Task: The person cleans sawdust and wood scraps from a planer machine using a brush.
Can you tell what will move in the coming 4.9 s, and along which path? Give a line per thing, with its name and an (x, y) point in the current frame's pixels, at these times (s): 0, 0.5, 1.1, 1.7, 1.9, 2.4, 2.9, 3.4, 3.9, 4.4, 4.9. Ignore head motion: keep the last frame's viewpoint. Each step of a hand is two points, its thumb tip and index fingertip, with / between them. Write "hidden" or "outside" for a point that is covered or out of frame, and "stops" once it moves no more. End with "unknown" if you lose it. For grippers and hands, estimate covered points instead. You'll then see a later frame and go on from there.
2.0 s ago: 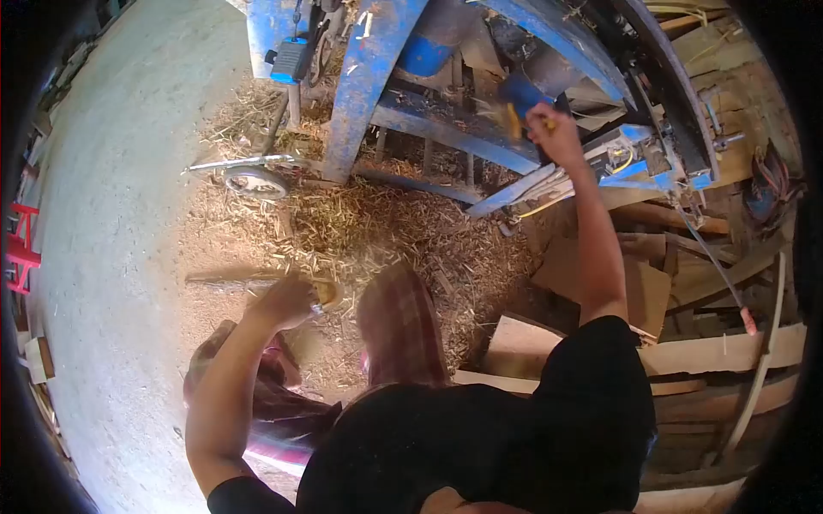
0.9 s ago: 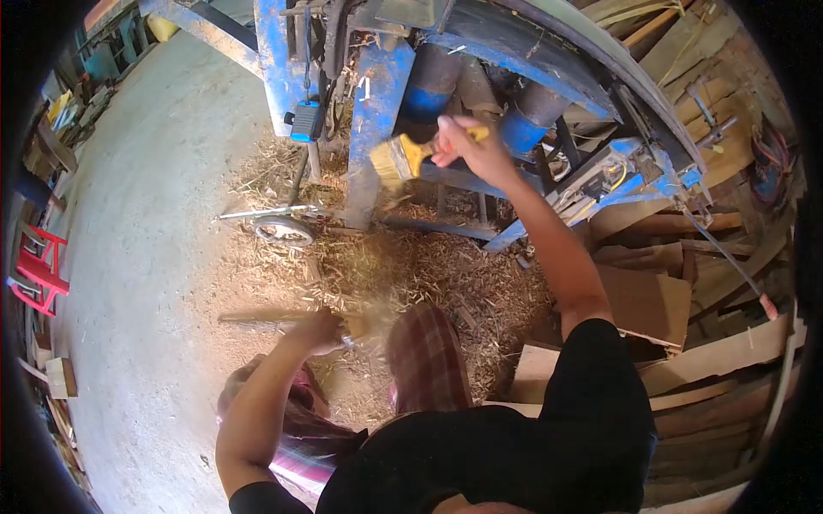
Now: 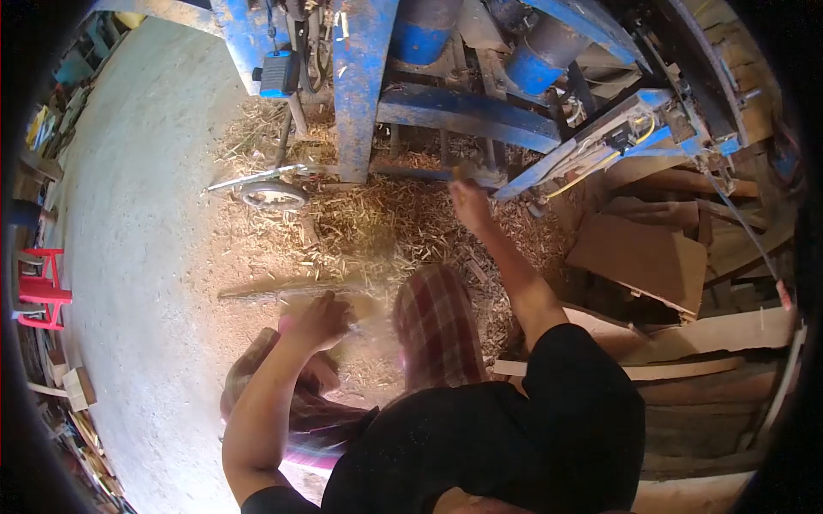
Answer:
yellow paintbrush: (463, 175) (438, 177) (411, 162) (385, 190) (383, 149) (398, 184) (394, 155) (397, 143) (396, 137) (395, 146) (416, 160)
shallow cream plastic container: (352, 311) (343, 307) (350, 308) (336, 308) (318, 308) (332, 308) (345, 307) (342, 312) (357, 310) (369, 311) (370, 312)
left hand: (355, 336)/(351, 312) (347, 330)/(341, 315) (358, 332)/(355, 307) (354, 328)/(352, 319) (345, 324)/(343, 315) (344, 325)/(341, 318) (352, 332)/(349, 321) (350, 342)/(343, 328) (359, 341)/(355, 320) (361, 343)/(359, 325) (362, 347)/(356, 327)
right hand: (461, 186)/(462, 182) (444, 189)/(443, 185) (410, 181)/(415, 180) (395, 192)/(400, 193) (390, 149)/(393, 153) (417, 163)/(418, 165) (418, 140)/(417, 143) (418, 131)/(417, 137) (407, 125)/(409, 130) (404, 133)/(403, 144) (457, 173)/(450, 172)

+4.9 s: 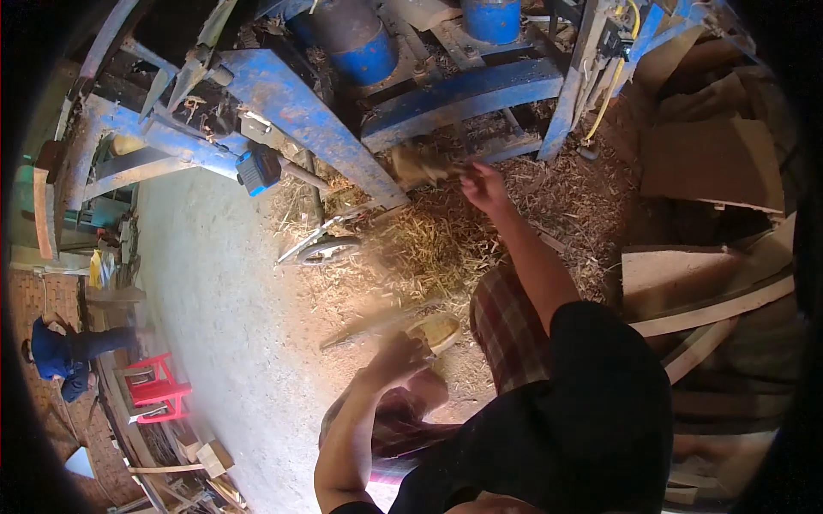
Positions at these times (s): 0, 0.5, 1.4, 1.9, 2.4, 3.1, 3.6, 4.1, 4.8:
yellow paintbrush: (431, 167) (434, 148) (483, 163) (520, 118) (505, 133) (502, 122) (501, 115) (515, 109) (504, 137)
shallow cream plastic container: (433, 334) (434, 325) (425, 330) (421, 336) (406, 343) (406, 346) (406, 346) (399, 348) (407, 344)
right hand: (476, 161)/(470, 162) (449, 131)/(450, 135) (492, 160)/(493, 157) (517, 130)/(511, 122) (507, 135)/(504, 131) (513, 139)/(516, 133) (508, 127)/(508, 119) (512, 108)/(521, 105) (509, 136)/(513, 133)

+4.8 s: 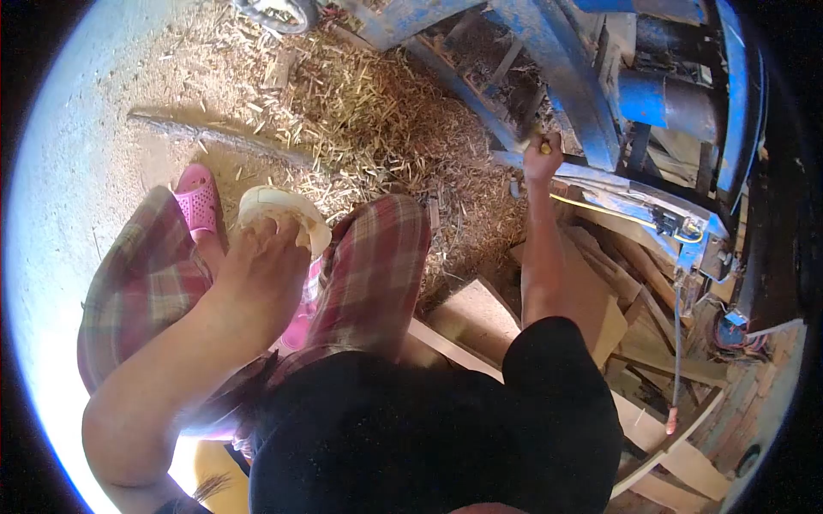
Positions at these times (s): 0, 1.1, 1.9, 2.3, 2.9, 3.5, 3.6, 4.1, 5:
yellow paintbrush: (535, 131) (547, 133) (446, 86) (439, 81) outside outside outside outside outside
shallow cream plastic container: (284, 218) (301, 219) (301, 217) (292, 219) (263, 223) (235, 232) (230, 231) (220, 236) (215, 224)
left hand: (286, 273)/(293, 254) (286, 263)/(291, 250) (298, 269)/(302, 236) (315, 263)/(328, 247) (287, 253)/(292, 240) (301, 283)/(298, 265) (301, 282)/(299, 262) (297, 284)/(290, 263) (291, 270)/(292, 238)
right hand: (539, 135)/(544, 139) (521, 137)/(533, 133) (465, 100)/(469, 100) (445, 91)/(451, 94) outside outside outside outside (333, 6)/(337, 0)

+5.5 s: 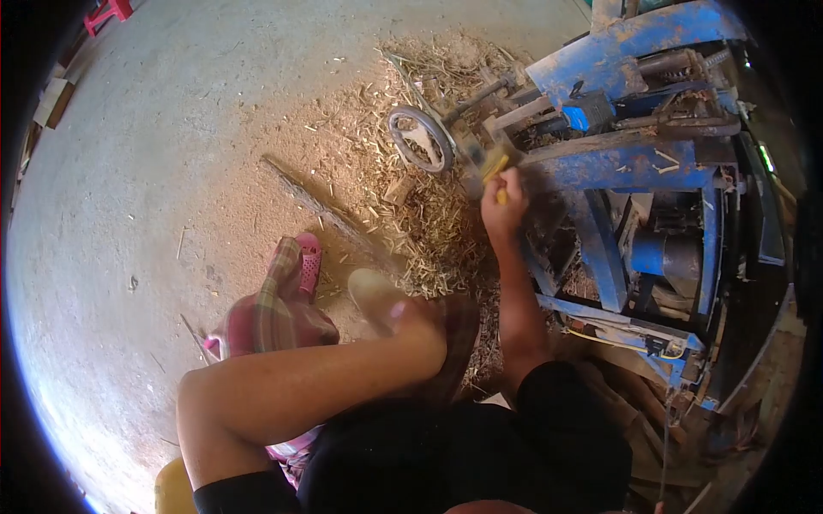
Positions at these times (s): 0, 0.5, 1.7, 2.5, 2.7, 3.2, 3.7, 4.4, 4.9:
yellow paintbrush: (495, 170) (491, 181) (563, 258) (640, 299) (637, 340) (601, 249) (610, 229) (668, 188) (655, 202)
shallow cream plastic container: (375, 298) (382, 304) (439, 327) (460, 331) (451, 325) (450, 302) (434, 309) (424, 311) (447, 316)
left hand: (424, 349)/(426, 326) (431, 354)/(431, 334) (431, 335)/(434, 329) (446, 346)/(446, 328) (439, 338)/(438, 321) (443, 312)/(438, 299) (436, 320)/(436, 297) (423, 321)/(427, 300) (448, 325)/(444, 309)
right hand: (500, 176)/(504, 176) (494, 190)/(494, 194) (580, 273)/(573, 275) (636, 316)/(639, 312) (638, 349)/(639, 349) (613, 257)/(611, 258) (607, 240)/(608, 247) (648, 198)/(655, 200) (639, 214)/(644, 219)

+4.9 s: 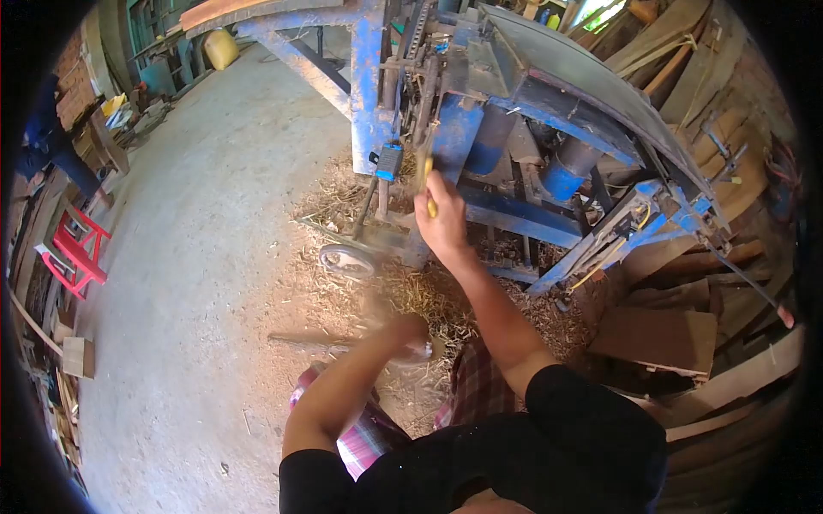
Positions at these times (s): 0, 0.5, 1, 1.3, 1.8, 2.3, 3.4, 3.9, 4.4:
yellow paintbrush: (428, 176) (483, 213) (521, 203) (545, 131) (493, 139) (484, 134) (469, 139) (473, 125) (449, 119)
shallow cream plastic container: (419, 350) (416, 354) (427, 350) (421, 361) (419, 366) (419, 364) (410, 362) (411, 361) (402, 375)
left hand: (423, 354)/(415, 346) (422, 357)/(412, 347) (418, 363)/(407, 353) (415, 363)/(404, 356) (408, 370)/(401, 363) (400, 375)/(396, 369) (392, 376)/(387, 370) (396, 377)/(386, 370) (383, 389)/(380, 385)
right hand: (428, 192)/(431, 191) (500, 209)/(498, 212) (531, 209)/(529, 212) (548, 160)/(551, 159) (513, 144)/(496, 137) (499, 139)/(496, 133) (470, 152)/(467, 142) (472, 135)/(472, 127) (443, 125)/(447, 118)

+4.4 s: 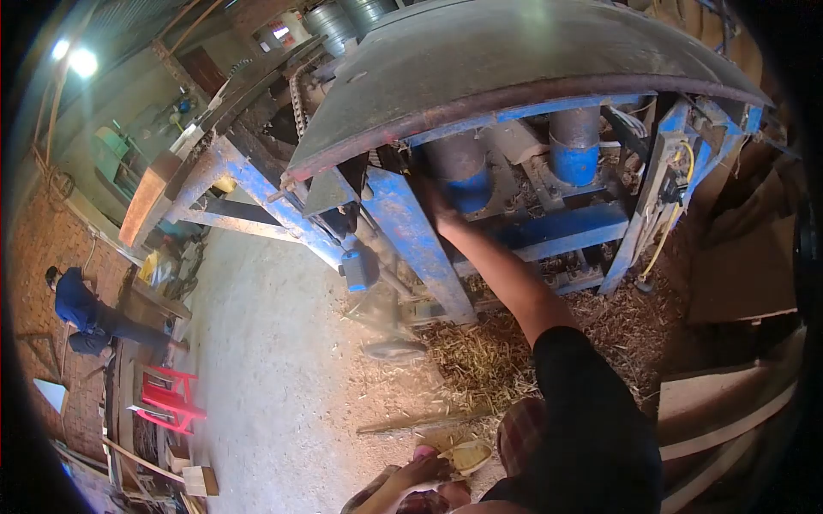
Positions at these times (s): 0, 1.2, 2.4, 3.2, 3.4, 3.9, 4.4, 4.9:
yellow paintbrush: (409, 171) (492, 222) (543, 228) (614, 147) (616, 139) (595, 190) (537, 227) (466, 259)
shallow cream plastic container: (467, 457) (477, 440) (479, 436) (475, 428) (473, 438) (485, 420) (487, 422) (514, 412)
left hand: (447, 478)/(447, 471) (459, 459)/(458, 451) (455, 432)/(456, 425) (457, 448)/(450, 442) (454, 453)/(453, 446) (463, 436)/(461, 428) (475, 430)/(479, 418) (505, 418)/(509, 409)
right hand: (406, 181)/(407, 170) (512, 194)/(509, 200) (558, 230)/(559, 227) (608, 141)/(610, 146) (612, 134)/(619, 134) (583, 209)/(588, 204) (559, 250)/(562, 239) (501, 272)/(501, 262)

